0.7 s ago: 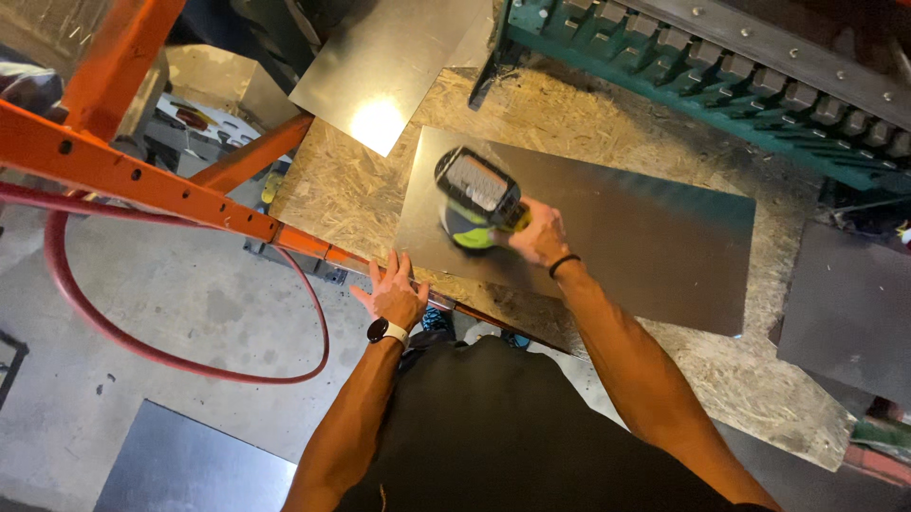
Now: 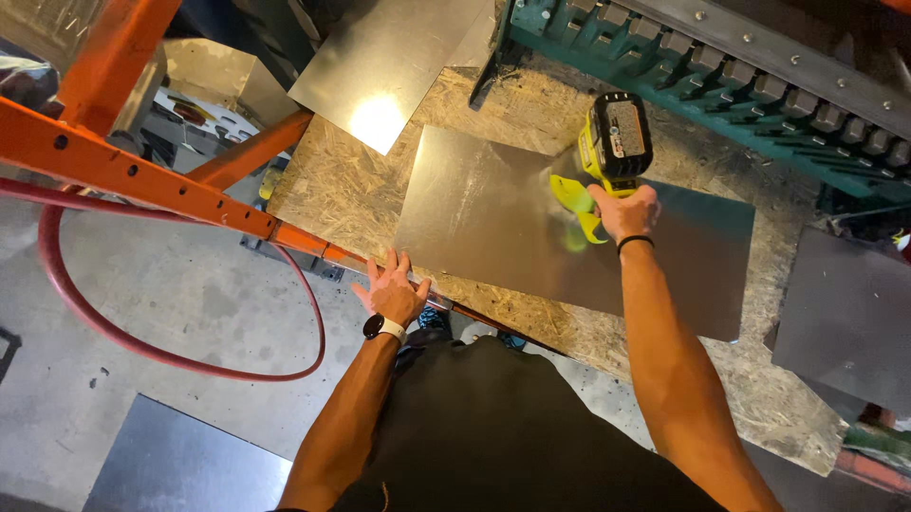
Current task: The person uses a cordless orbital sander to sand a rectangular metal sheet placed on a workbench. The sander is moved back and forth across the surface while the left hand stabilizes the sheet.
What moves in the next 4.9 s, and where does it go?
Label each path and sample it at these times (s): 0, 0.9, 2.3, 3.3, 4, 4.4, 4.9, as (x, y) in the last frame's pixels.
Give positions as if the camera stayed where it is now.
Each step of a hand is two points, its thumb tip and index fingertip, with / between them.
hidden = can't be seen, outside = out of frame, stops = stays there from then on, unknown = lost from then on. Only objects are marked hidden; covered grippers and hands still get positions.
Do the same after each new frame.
green and black cordless orbital sander: (604, 168) (500, 144) (417, 206) (424, 239) (523, 235) (606, 239) (691, 265)
left hand: (427, 283)/(405, 254) (427, 286)/(402, 257) (416, 299)/(378, 249) (370, 266)/(360, 245) (423, 287)/(416, 264) stops
right hand: (582, 193)/(601, 211) (497, 175)/(521, 176) (426, 248)/(442, 237) (437, 273)/(454, 260) (521, 276)/(552, 272) (592, 268)/(624, 269) (669, 287)/(675, 313)

